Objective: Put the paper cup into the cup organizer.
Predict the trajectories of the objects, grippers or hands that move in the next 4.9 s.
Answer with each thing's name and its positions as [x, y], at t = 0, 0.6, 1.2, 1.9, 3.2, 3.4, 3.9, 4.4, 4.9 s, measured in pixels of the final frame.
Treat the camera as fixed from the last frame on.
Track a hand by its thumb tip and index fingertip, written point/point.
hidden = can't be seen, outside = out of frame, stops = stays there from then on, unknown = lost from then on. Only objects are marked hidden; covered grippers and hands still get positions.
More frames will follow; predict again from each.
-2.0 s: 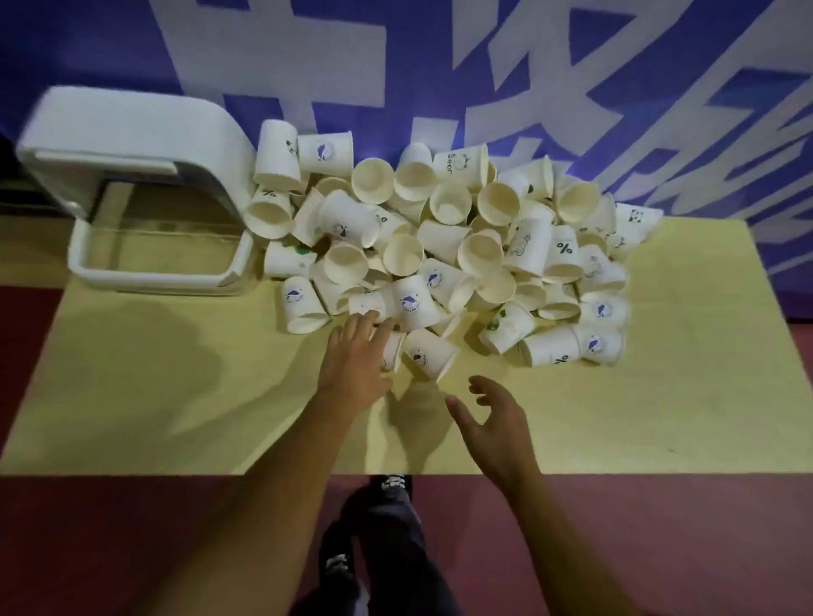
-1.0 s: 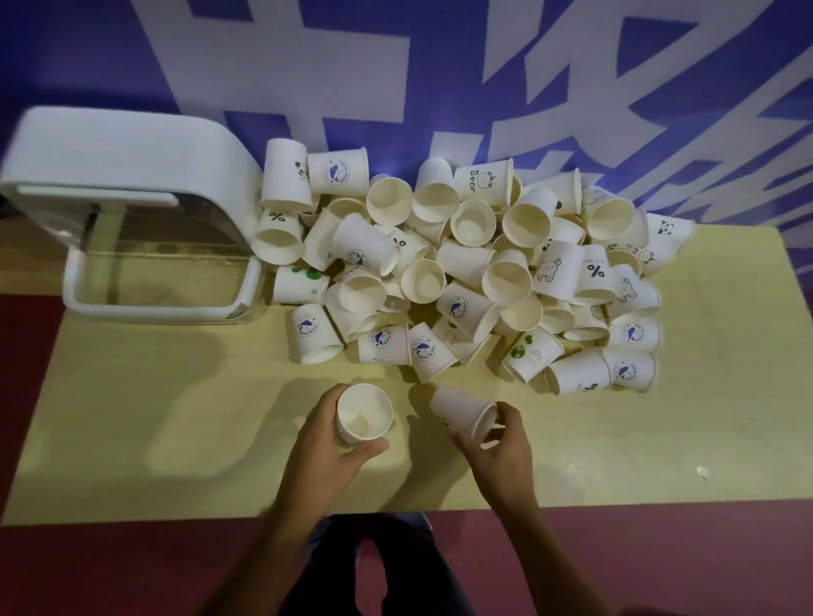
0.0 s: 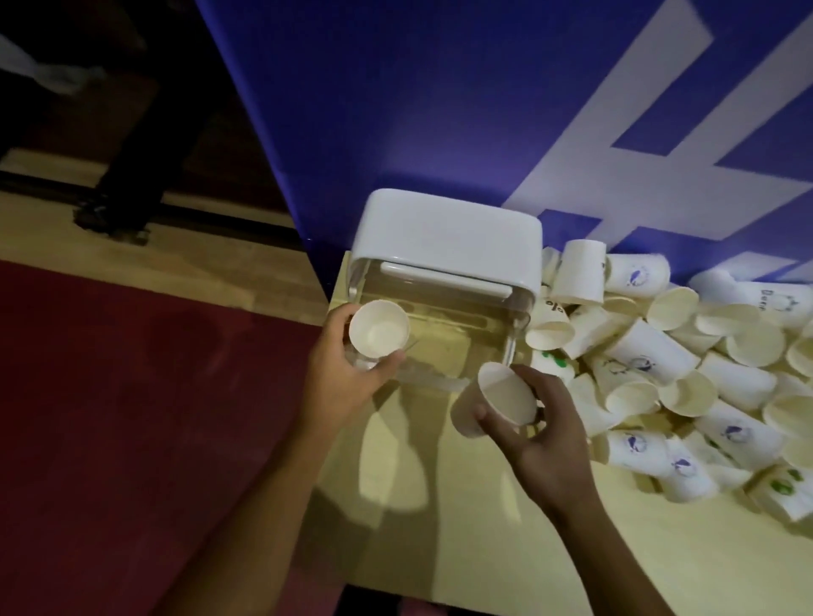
white paper cup: [495, 399] [468, 379] [401, 337] [387, 341] [388, 341] [388, 341] [388, 341] [388, 341] hidden
paper cup with blue whale logo: [591, 404] [591, 404] [591, 404] [591, 404] [579, 447] [573, 455] [543, 453] [397, 394] [384, 332]
paper cup with blue whale logo: [633, 451] [633, 451] [633, 451] [633, 451] [633, 451] [623, 441] [651, 493] [514, 418] [480, 404]
left hand: [404, 356]/[369, 314] [409, 354]/[387, 323] [395, 377]/[366, 308] [378, 367]/[375, 324] [596, 479]/[578, 430] [593, 492]/[566, 441] [570, 494]/[531, 429] [424, 423]/[393, 370] [406, 356]/[380, 315]
right hand: [474, 410]/[506, 375] [445, 395]/[476, 360] [378, 358]/[414, 312] [371, 352]/[400, 314] [661, 454]/[636, 474] [647, 415]/[626, 441] [662, 469]/[654, 470] [491, 447]/[515, 404] [458, 436]/[485, 392]

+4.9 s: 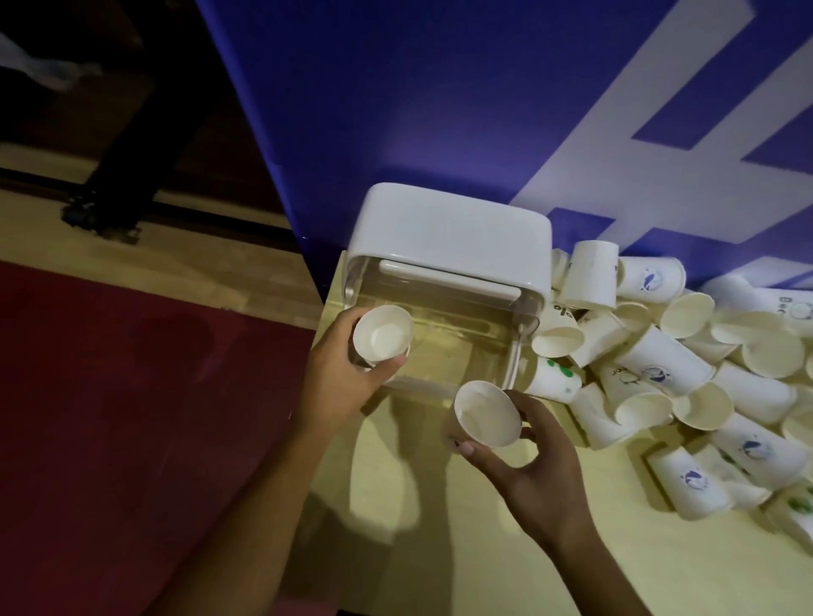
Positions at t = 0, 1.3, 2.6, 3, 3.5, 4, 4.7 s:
paper cup with blue whale logo: [485, 415] [386, 330] [386, 343] stops
paper cup with blue whale logo: [664, 362] [664, 362] [664, 362] [635, 358] [679, 436] [593, 509] [416, 419]
paper cup with blue whale logo: [760, 450] [760, 450] [760, 450] [760, 450] [760, 450] [774, 462] [603, 459]
left hand: [405, 361]/[378, 318] [363, 327]/[375, 309] [691, 405]/[656, 388] [642, 332]/[576, 345] [701, 447]/[662, 400] [595, 536]/[601, 497] [428, 432]/[400, 384]
right hand: [461, 451]/[491, 402] [361, 357]/[394, 313] [649, 595]/[678, 573] [712, 613]/[736, 592] [797, 475]/[797, 476] [790, 459]/[787, 466] [599, 474]/[611, 432]

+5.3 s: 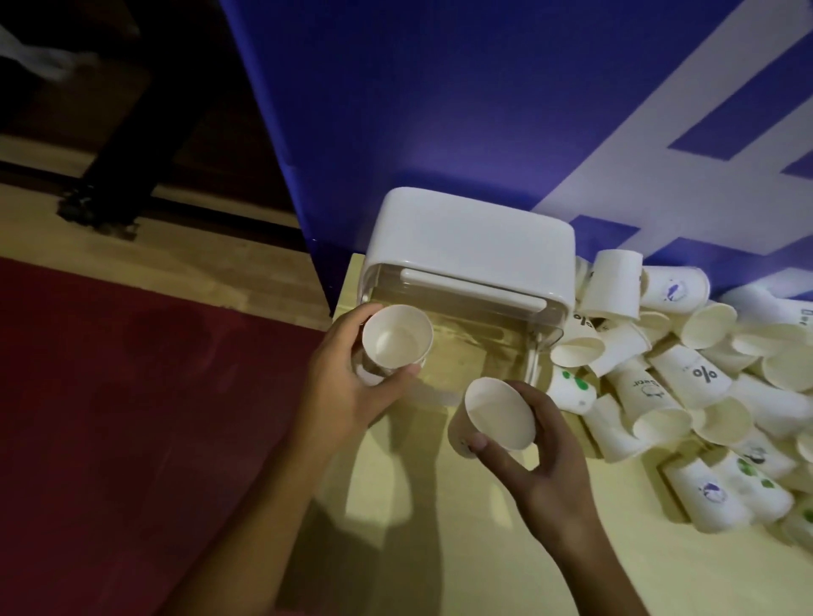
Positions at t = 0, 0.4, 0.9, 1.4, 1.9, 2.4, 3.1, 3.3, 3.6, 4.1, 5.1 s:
paper cup with blue whale logo: [492, 417] [495, 413] [476, 393] [412, 341] [401, 348] stops
paper cup with animal drawing: [648, 403] [648, 403] [648, 403] [648, 403] [648, 403] [648, 403] [650, 416] [681, 418] [708, 445] [709, 472] [402, 387]
paper cup with blue whale logo: [706, 493] [706, 493] [706, 493] [706, 493] [706, 493] [706, 493] [706, 493] [706, 493] [706, 494] [727, 532] [573, 481]
left hand: [417, 369]/[388, 312] [419, 369]/[398, 323] [410, 360]/[387, 321] [383, 333]/[391, 313] [378, 348]/[382, 323] [431, 369]/[430, 346] [620, 425]/[678, 397] [680, 449]/[697, 394] [723, 491]/[701, 422] [742, 512]/[683, 433] [426, 418]/[383, 357]
right hand: [476, 445]/[495, 393] [480, 436]/[499, 390] [449, 415]/[481, 373] [384, 362]/[418, 319] [377, 369]/[417, 321] [439, 402]/[477, 352] [711, 583]/[718, 558] [721, 560]/[751, 549] [686, 504]/[721, 510] [723, 524]/[743, 529] [551, 516]/[578, 449]

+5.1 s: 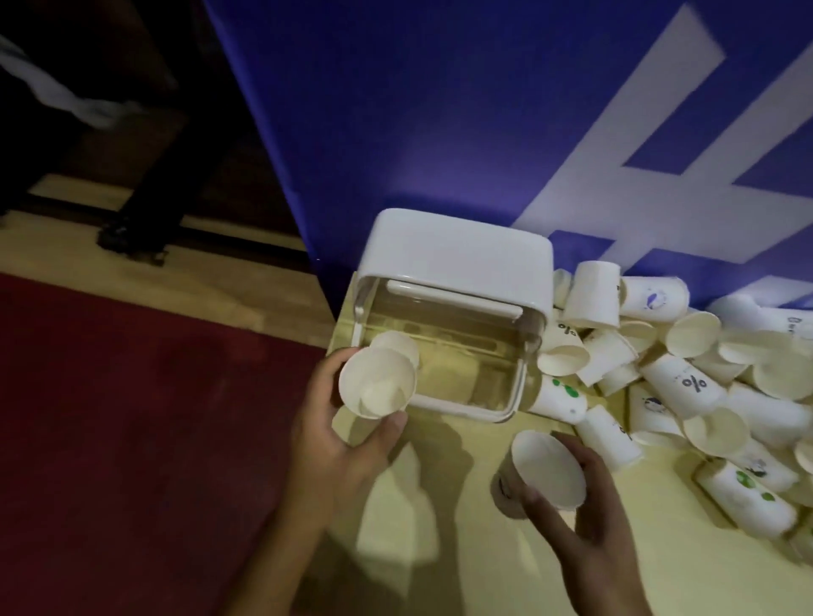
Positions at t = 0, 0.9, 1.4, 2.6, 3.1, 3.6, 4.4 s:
paper cup with animal drawing: [377, 382] [390, 353] [371, 347] hidden hidden hidden hidden
paper cup with blue whale logo: [540, 474] [470, 421] [404, 347] [392, 357] stops
paper cup with percent sign: [608, 438] [608, 438] [608, 438] [608, 438] [608, 438] [614, 457] [697, 503]
left hand: [400, 411]/[363, 356] [408, 374]/[383, 328] [359, 341]/[365, 317] [379, 358]/[381, 332] [589, 459]/[617, 412] [599, 474]/[634, 444] [746, 552]/[678, 464]
right hand: [517, 506]/[547, 445] [452, 451]/[482, 402] [380, 369]/[417, 322] [401, 398]/[448, 345] [593, 525]/[620, 493] [729, 574]/[743, 543] [726, 513]/[758, 498]

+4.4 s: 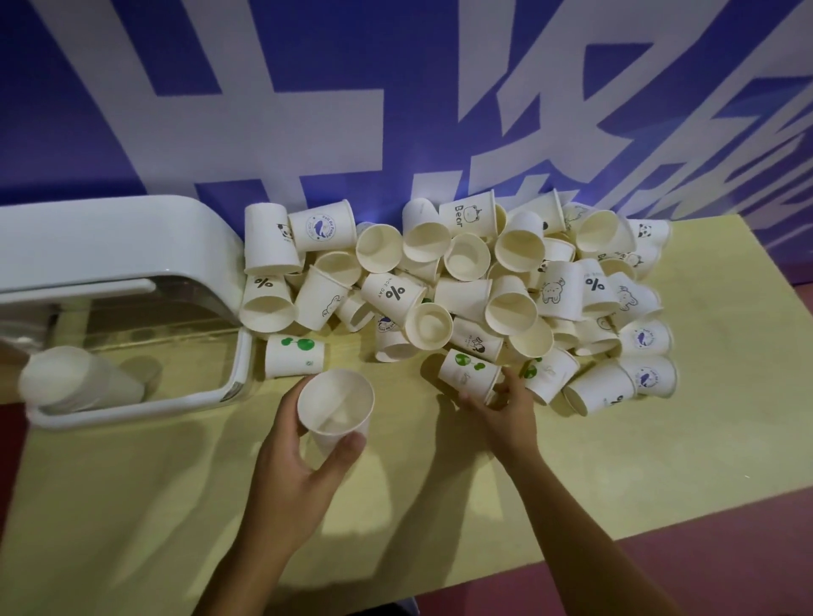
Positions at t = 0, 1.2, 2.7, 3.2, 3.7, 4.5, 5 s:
paper cup with percent sign: [335, 409] [53, 445] [22, 377] outside hidden hidden hidden
paper cup with green print: [470, 376] [334, 406] [70, 412] [9, 377] outside [38, 374] [46, 373]
left hand: [359, 437]/[325, 379] [82, 468]/[48, 412] [55, 388]/[29, 348] outside outside [9, 381]/[19, 352] [198, 365]/[208, 334]
right hand: [458, 395]/[488, 371] [333, 407]/[349, 377] [22, 452]/[97, 379] outside/[33, 340] outside outside/[64, 332] [237, 451]/[268, 406]

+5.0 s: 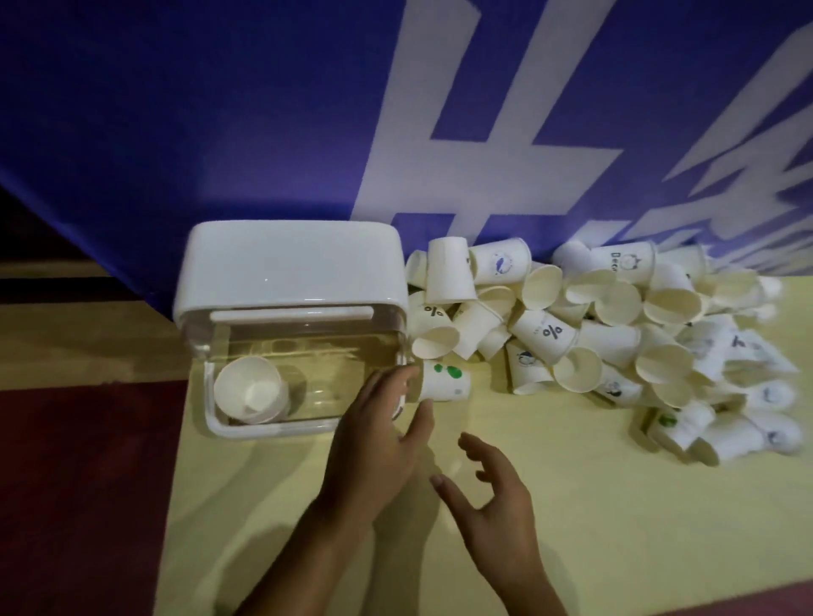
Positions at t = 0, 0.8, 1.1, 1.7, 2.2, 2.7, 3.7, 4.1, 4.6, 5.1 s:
paper cup with panda print: [448, 271] [471, 267] [475, 348] [484, 388] [351, 428] [165, 420] [247, 390] [238, 389] hidden hidden
paper cup with percent sign: [544, 334] [544, 334] [542, 334] [580, 356] [506, 405] [329, 418] [339, 411] [305, 401] [225, 381] [239, 381]
left hand: [430, 399]/[422, 366] [497, 288]/[456, 253] [507, 375]/[460, 329] [534, 392]/[465, 339] [392, 442]/[329, 387] [193, 447]/[131, 384] [270, 412]/[231, 357] [252, 405]/[220, 360] [184, 387]/[196, 352] [205, 381]/[222, 355]
right hand: [431, 481]/[456, 438] [579, 407]/[603, 377] [537, 365]/[572, 316] [563, 367]/[595, 320] [487, 414]/[512, 351] [304, 462]/[336, 383] [314, 455]/[350, 379] [272, 445]/[312, 369] [191, 424]/[237, 346] [206, 420]/[251, 353]

